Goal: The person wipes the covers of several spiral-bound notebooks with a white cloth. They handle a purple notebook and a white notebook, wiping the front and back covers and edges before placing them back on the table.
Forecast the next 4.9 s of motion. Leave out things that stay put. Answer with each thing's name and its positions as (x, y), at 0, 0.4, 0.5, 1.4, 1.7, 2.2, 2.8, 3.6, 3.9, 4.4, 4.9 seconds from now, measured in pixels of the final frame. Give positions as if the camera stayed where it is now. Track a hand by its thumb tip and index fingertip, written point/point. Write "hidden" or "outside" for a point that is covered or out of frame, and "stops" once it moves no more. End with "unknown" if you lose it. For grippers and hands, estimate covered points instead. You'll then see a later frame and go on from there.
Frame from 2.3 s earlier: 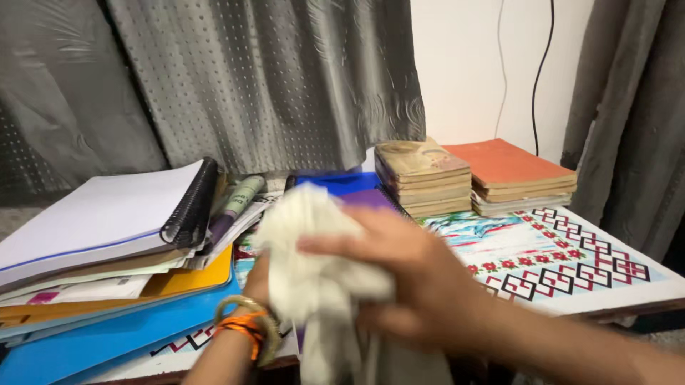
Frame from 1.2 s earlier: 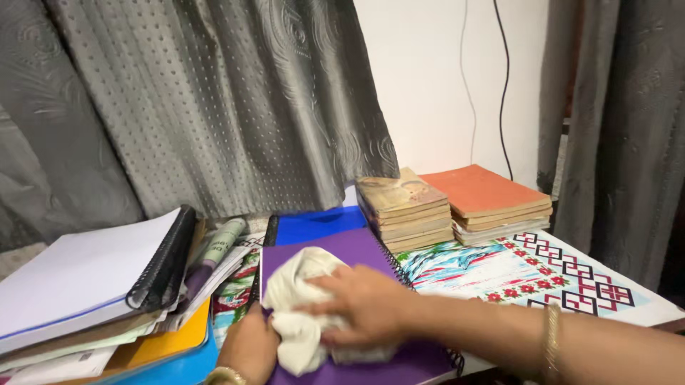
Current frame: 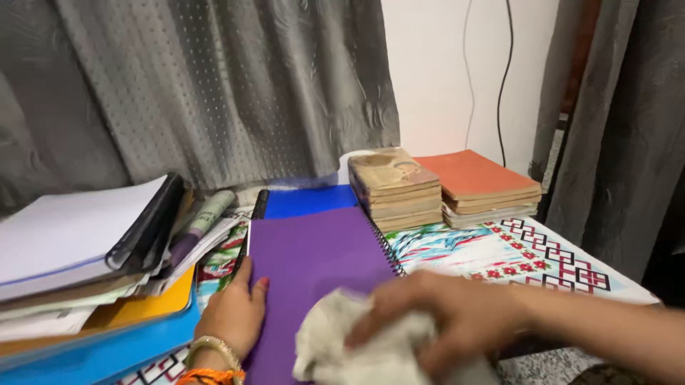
white cloth: (359, 344) (406, 225) (396, 249) (460, 294) (454, 272) (455, 231) (427, 255) (266, 248) (278, 310) outside (303, 314)
purple spiral notebook: (321, 283) (327, 289) (327, 290) (327, 282) (326, 283) (329, 281) (328, 283) (326, 302) (331, 306) (329, 282) (312, 304)
left hand: (266, 280)/(249, 260) (367, 319)/(335, 261) (380, 327)/(344, 264) (382, 329)/(343, 268) (381, 328)/(346, 265) (377, 335)/(341, 260) (381, 336)/(343, 259) (273, 318)/(259, 307) (272, 315)/(261, 294) (246, 299)/(254, 300) (258, 303)/(256, 302)
right hand: (417, 357)/(351, 325) (395, 231)/(375, 192) (394, 275)/(364, 238) (489, 321)/(452, 311) (477, 322)/(413, 289) (441, 235)/(401, 208) (402, 274)/(381, 231) (260, 263)/(274, 227) (306, 288)/(278, 266) outside/(254, 354) (329, 301)/(292, 250)

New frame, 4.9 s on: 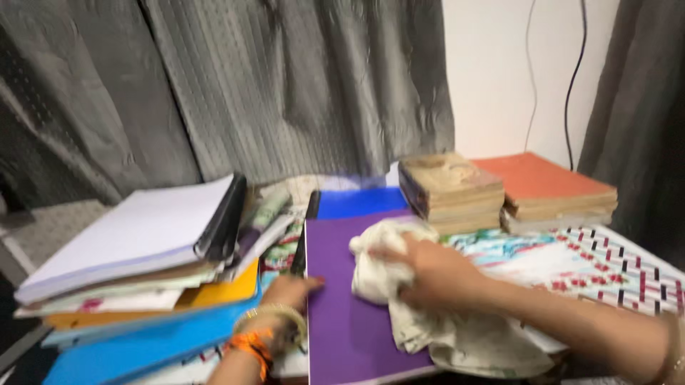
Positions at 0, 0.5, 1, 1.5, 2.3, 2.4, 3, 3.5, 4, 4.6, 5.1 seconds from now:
white cloth: (412, 294) (332, 89) (448, 37) (520, 97) (456, 266) (424, 279) (664, 240) (664, 240) (664, 240) (664, 240) (582, 239)
purple spiral notebook: (369, 294) (373, 274) (368, 202) (361, 194) (336, 168) (344, 189) (335, 203) (347, 199) (377, 208) (378, 261) (382, 271)
left hand: (320, 289)/(317, 288) (346, 216)/(338, 192) (331, 184)/(321, 173) (307, 186)/(301, 181) (279, 175)/(280, 178) (279, 180)/(289, 181) (280, 158)/(281, 156) (311, 159)/(307, 160) (322, 208)/(326, 208) (329, 240)/(324, 235) (334, 259)/(301, 245)
right hand: (395, 291)/(359, 242) (354, 187)/(301, 136) (421, 52)/outside (493, 113)/(489, 68) (391, 328)/(379, 300) (403, 315)/(388, 319) (493, 239)/(479, 211) (415, 209)/(392, 172) (432, 206)/(427, 205) (442, 261)/(441, 243) (498, 269)/(463, 222)

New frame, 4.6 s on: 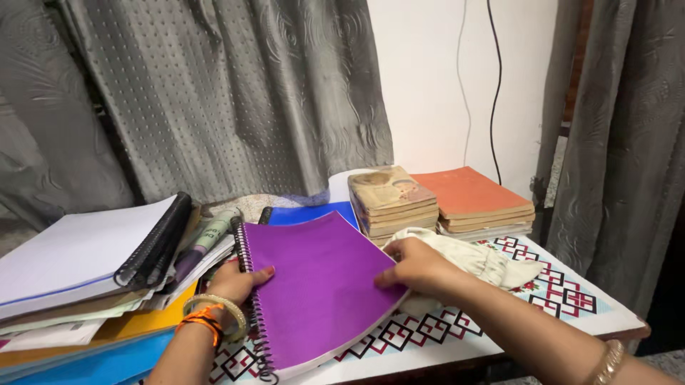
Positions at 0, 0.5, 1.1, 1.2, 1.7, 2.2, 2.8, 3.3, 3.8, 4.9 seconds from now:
white cloth: (466, 262) (433, 273) (251, 272) (253, 264) (251, 239) (306, 266) (351, 319) (365, 224) (393, 267) (293, 234)
left hand: (271, 268)/(268, 263) (276, 287)/(244, 275) (274, 309)/(275, 298) (272, 308)/(272, 300) (276, 291)/(256, 308) (273, 288)/(261, 301) (275, 293)/(278, 299) (272, 291)/(275, 293) (264, 302)/(270, 305) (321, 334)/(293, 277)
right hand: (377, 284)/(378, 265) (430, 288)/(399, 244) (244, 288)/(234, 244) (242, 291)/(217, 270) (251, 246)/(246, 219) (333, 253)/(318, 224) (412, 349)/(370, 365) (356, 234)/(335, 209) (378, 259)/(360, 244) (269, 225)/(257, 218)

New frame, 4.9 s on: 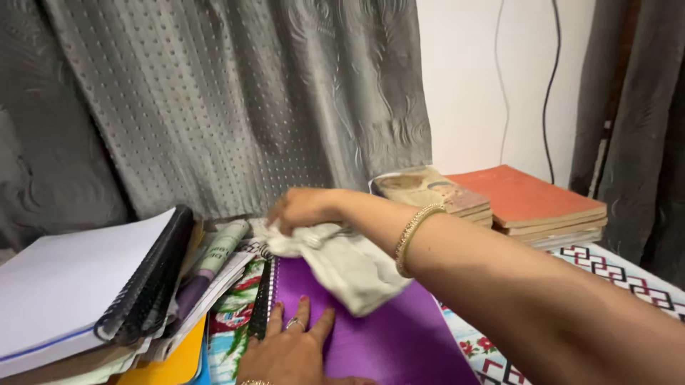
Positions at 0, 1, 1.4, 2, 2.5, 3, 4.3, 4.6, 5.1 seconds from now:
white cloth: (332, 257) (453, 341) (377, 286) (413, 312) outside (519, 352) outside (661, 271) (638, 309)
purple spiral notebook: (364, 326) (373, 354) (353, 365) (352, 356) (334, 332) (382, 376) (383, 288) stops
left hand: outside/(324, 305) outside/(323, 302) (286, 313)/(279, 280) (292, 339)/(247, 324) (276, 326)/(265, 336) outside/(410, 317) (563, 321)/(581, 279) (532, 318)/(518, 261) (507, 265)/(515, 232)
right hand: (290, 237)/(276, 228) (463, 362)/(400, 320) (380, 301)/(325, 261) (418, 343)/(380, 348) outside (475, 324)/(429, 285) outside/(653, 285) outside/(654, 253) (625, 231)/(621, 226)

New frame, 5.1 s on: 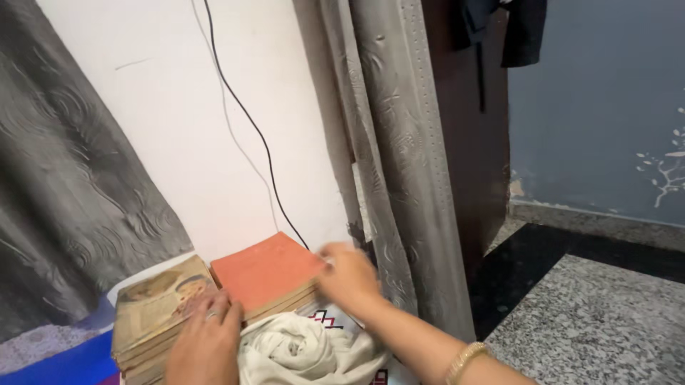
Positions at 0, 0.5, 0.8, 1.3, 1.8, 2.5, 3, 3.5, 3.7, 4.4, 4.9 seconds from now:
white cloth: (302, 351) (302, 351) (302, 351) (302, 351) (302, 351) (302, 351) (302, 351) (285, 344) outside outside (226, 382)
left hand: (224, 334)/(235, 295) (244, 302)/(245, 272) (242, 303)/(242, 269) (248, 305)/(245, 274) (165, 384)/(122, 304) (154, 379)/(121, 313) (152, 384)/(91, 303) outside/(106, 360) outside/(125, 381) outside/(180, 349) (160, 364)/(146, 347)
right hand: (319, 267)/(325, 259) (317, 277)/(328, 264) (317, 280)/(330, 256) (316, 250)/(321, 236) (221, 331)/(202, 277) (201, 344)/(183, 287) (177, 360)/(183, 296) (228, 371)/(228, 311) outside outside/(147, 360) (196, 358)/(196, 348)

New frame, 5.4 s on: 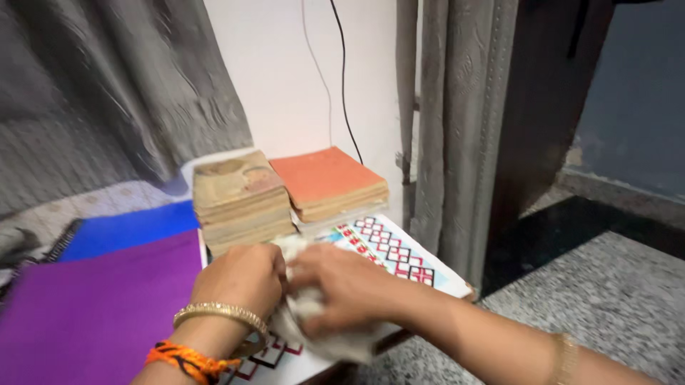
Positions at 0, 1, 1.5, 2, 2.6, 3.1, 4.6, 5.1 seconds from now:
white cloth: (316, 305) (374, 254) (345, 248) (535, 184) (499, 160) (305, 147) (133, 245) (112, 254)
purple spiral notebook: (102, 315) (102, 315) (102, 315) (102, 315) (102, 315) (102, 315) (122, 322) (94, 339)
left hand: (268, 276)/(275, 272) (346, 260)/(331, 226) (313, 181)/(315, 180) (499, 145)/(463, 105) (519, 194)/(494, 176) (270, 53)/(305, 52) (58, 347)/(39, 301) (33, 332)/(25, 300)
right hand: (312, 328)/(291, 297) (361, 161)/(360, 162) (362, 220)/(363, 197) (534, 104)/(515, 89) (492, 27)/(486, 5) (301, 200)/(290, 8) (121, 236)/(93, 205) (107, 253)/(74, 234)

